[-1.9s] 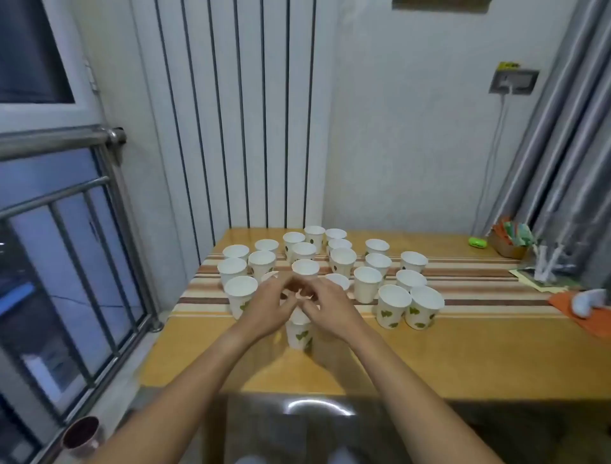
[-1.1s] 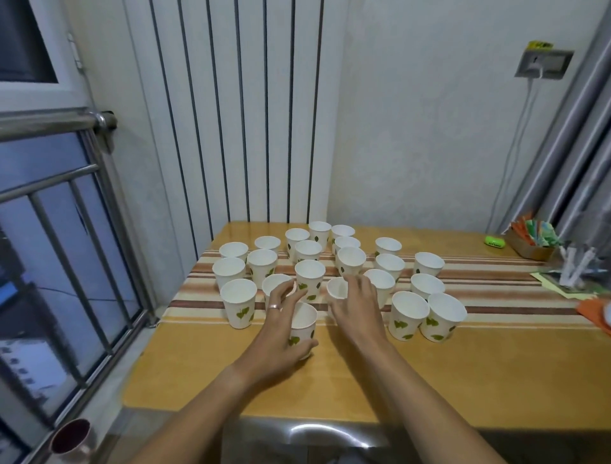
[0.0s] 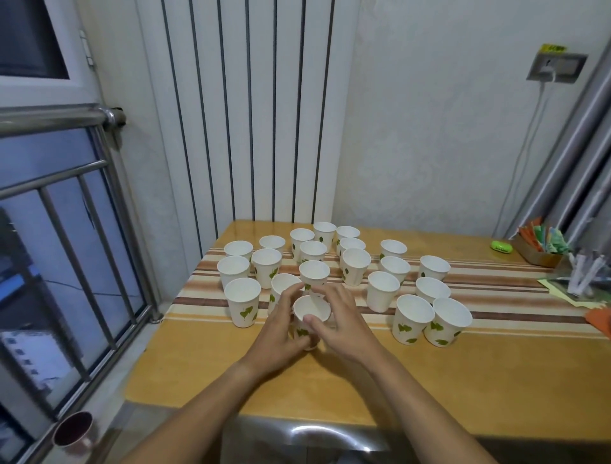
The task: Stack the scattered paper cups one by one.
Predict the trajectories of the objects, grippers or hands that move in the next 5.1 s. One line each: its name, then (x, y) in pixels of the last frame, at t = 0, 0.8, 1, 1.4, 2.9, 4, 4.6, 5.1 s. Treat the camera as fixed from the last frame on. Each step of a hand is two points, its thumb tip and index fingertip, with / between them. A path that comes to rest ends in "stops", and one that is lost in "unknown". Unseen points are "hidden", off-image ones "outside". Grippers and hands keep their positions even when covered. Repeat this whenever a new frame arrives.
paper cup, base of nested stack: (309, 324) (292, 325) (290, 326) (288, 318) (290, 302) (299, 304) (318, 302) (328, 301)
white paper cup with green leaves: (284, 290) (284, 290) (289, 285) (307, 265) (292, 283) hidden hidden hidden
white paper cup with green leaves: (314, 275) (314, 275) (314, 275) (314, 275) (314, 275) (307, 278) (325, 287) hidden
left hand: (316, 336)/(307, 283) (299, 334)/(292, 291) (295, 336)/(289, 292) (295, 332)/(286, 287) (295, 315)/(282, 272) (305, 317)/(289, 259) (323, 319)/(321, 273) (340, 303)/(330, 276)
right hand: (307, 315)/(310, 289) (313, 303)/(297, 294) (308, 302)/(302, 299) (332, 272)/(331, 274) (317, 287)/(338, 261) (296, 288)/(315, 260) (364, 275)/(379, 263) (376, 284)/(390, 280)

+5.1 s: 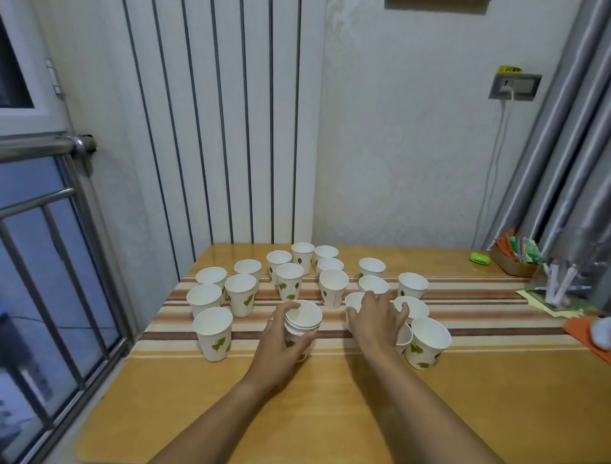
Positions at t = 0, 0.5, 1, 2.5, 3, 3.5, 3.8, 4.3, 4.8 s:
paper cup, base of nested stack: (302, 329) (296, 328) (289, 330) (301, 324) (299, 322) (295, 321) (291, 320) (288, 320) (272, 318)
white paper cup with green leaves: (358, 310) (317, 291) (317, 317) (299, 310) hidden hidden hidden hidden hidden
white paper cup with green leaves: (214, 333) (214, 333) (214, 333) (214, 333) (214, 330) (230, 314) (252, 281) (279, 294) (268, 297)
left hand: (315, 331)/(303, 303) (314, 331)/(296, 304) (302, 332)/(290, 306) (292, 344)/(287, 302) (246, 333)/(234, 304) (246, 322)/(219, 308) (268, 289)/(241, 271) (284, 301)/(269, 283) (256, 300)/(249, 287)
right hand: (353, 307)/(368, 301) (331, 287)/(334, 274) (316, 315)/(323, 304) (289, 327)/(304, 298) (285, 334)/(305, 305) (285, 335)/(300, 306) (281, 335)/(294, 299) (277, 328)/(288, 295) (261, 330)/(275, 294)

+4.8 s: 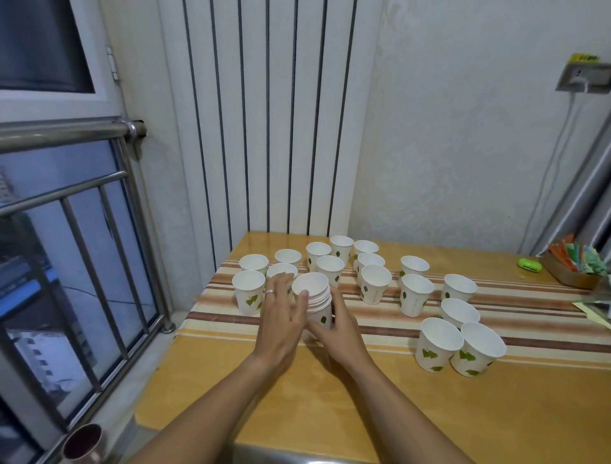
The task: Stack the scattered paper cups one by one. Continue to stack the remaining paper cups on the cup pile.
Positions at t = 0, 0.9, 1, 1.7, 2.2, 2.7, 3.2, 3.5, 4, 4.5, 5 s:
paper cup, base of nested stack: (316, 308) (307, 300) (306, 301) (316, 303) (320, 297) (321, 295) (317, 302) (319, 302) (309, 298) (264, 287) (250, 289)
white paper cup with green leaves: (249, 291) (249, 277) (253, 264) (302, 282) (316, 279) hidden hidden hidden hidden hidden hidden
white paper cup with green leaves: (282, 276) (282, 276) (282, 276) (282, 276) (282, 276) (280, 285) (302, 260) (310, 272) (310, 280) hidden hidden
left hand: (303, 289)/(293, 275) (260, 283)/(259, 281) (262, 275)/(260, 275) (308, 292)/(301, 277) (292, 284)/(286, 266) (279, 292)/(281, 289) (291, 268)/(294, 268) (300, 285)/(305, 283) (314, 302)/(300, 267) (274, 296)/(253, 260) (262, 298)/(239, 267)
right hand: (305, 318)/(319, 284) (300, 319)/(312, 281) (302, 320)/(312, 281) (302, 313)/(315, 283) (314, 316)/(326, 281) (313, 313)/(328, 280) (310, 320)/(321, 282) (311, 321)/(320, 283) (302, 315)/(312, 284) (299, 314)/(298, 282) (277, 286)/(264, 263)

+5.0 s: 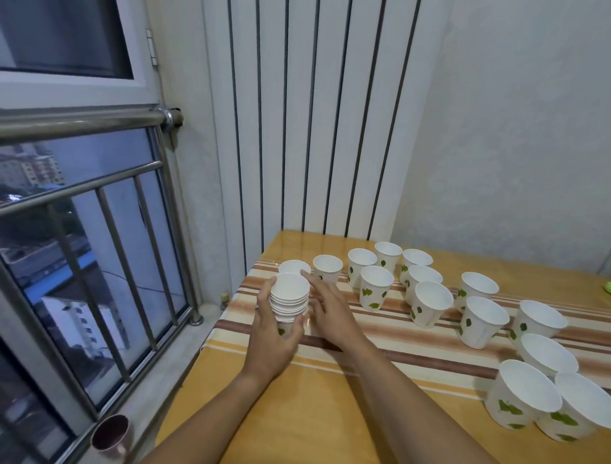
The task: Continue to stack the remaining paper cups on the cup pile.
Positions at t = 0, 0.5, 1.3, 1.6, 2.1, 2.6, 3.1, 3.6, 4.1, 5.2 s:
paper cup, base of nested stack: (288, 304) (290, 303) (314, 308) (320, 301) (320, 296) (323, 297) (322, 301) (318, 300) (308, 285) (306, 284)
white paper cup with green leaves: (294, 270) (324, 276) (328, 286) (328, 284) hidden hidden hidden hidden hidden hidden
white paper cup with green leaves: (375, 287) (375, 287) (375, 287) (375, 287) (375, 286) (368, 271) (341, 269) (327, 282) (312, 269) hidden
left hand: (302, 316)/(276, 277) (305, 316)/(280, 273) (333, 317)/(306, 273) (334, 315)/(316, 290) (330, 311)/(314, 292) (334, 312)/(318, 288) (339, 314)/(324, 289) (331, 312)/(317, 291) (320, 300)/(303, 282) (316, 301)/(300, 284)
right hand: (317, 300)/(304, 273) (327, 287)/(328, 288) (333, 292)/(337, 277) (354, 291)/(358, 273) (360, 299)/(388, 289) (356, 283)/(375, 272) (334, 287)/(346, 270) (326, 298)/(337, 277) (343, 277)/(350, 270) (311, 282)/(332, 270)

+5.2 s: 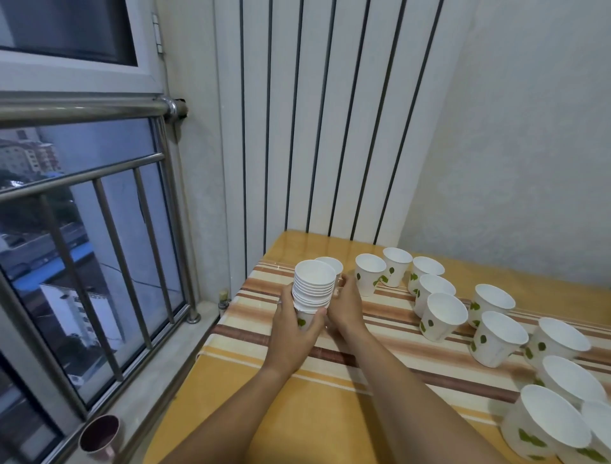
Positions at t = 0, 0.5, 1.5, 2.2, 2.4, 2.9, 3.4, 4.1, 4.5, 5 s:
paper cup, base of nested stack: (311, 291) (310, 290) (320, 299) (330, 291) (326, 282) (329, 282) (326, 281) (319, 277) (317, 278) (324, 283)
white paper cup with green leaves: (330, 271) (336, 274) (355, 279) (352, 279) (340, 266) hidden hidden hidden hidden hidden
white paper cup with green leaves: (369, 274) (369, 274) (369, 274) (369, 274) (369, 274) (370, 272) (365, 271) (365, 247) (348, 247) (342, 265)
left hand: (322, 310)/(305, 290) (322, 306)/(304, 287) (336, 316)/(317, 292) (342, 307)/(326, 288) (336, 298)/(319, 284) (338, 298)/(321, 282) (335, 302)/(314, 279) (330, 298)/(306, 267) (324, 298)/(303, 262) (329, 305)/(313, 266)
right hand: (316, 288)/(338, 275) (325, 285)/(335, 279) (334, 281)/(348, 263) (335, 276)/(346, 259) (361, 268)/(364, 261) (353, 279)/(383, 274) (355, 276)/(377, 271) (361, 256)/(372, 253) (345, 254)/(356, 245) (332, 271)/(346, 252)

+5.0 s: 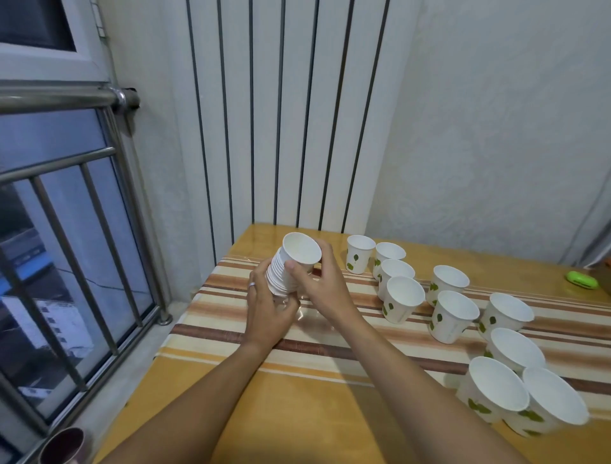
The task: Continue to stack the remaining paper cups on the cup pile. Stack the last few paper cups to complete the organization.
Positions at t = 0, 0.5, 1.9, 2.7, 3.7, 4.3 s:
paper cup, base of nested stack: (284, 274) (297, 263) (338, 278) (330, 298) (358, 323) (414, 359)
white paper cup with green leaves: (299, 255) (306, 250) (343, 264) hidden hidden hidden
white paper cup with green leaves: (402, 298) (402, 298) (403, 297) (401, 268) (380, 305) (425, 337)
left hand: (291, 296)/(272, 257) (309, 280)/(285, 254) (357, 297)/(327, 273) (343, 320)/(325, 279) (379, 342)/(362, 305) (434, 393)/(397, 343)
right hand: (288, 261)/(304, 242) (302, 258)/(312, 243) (386, 296)/(417, 278) (405, 268)/(424, 252) (379, 305)/(384, 278) (482, 370)/(498, 350)

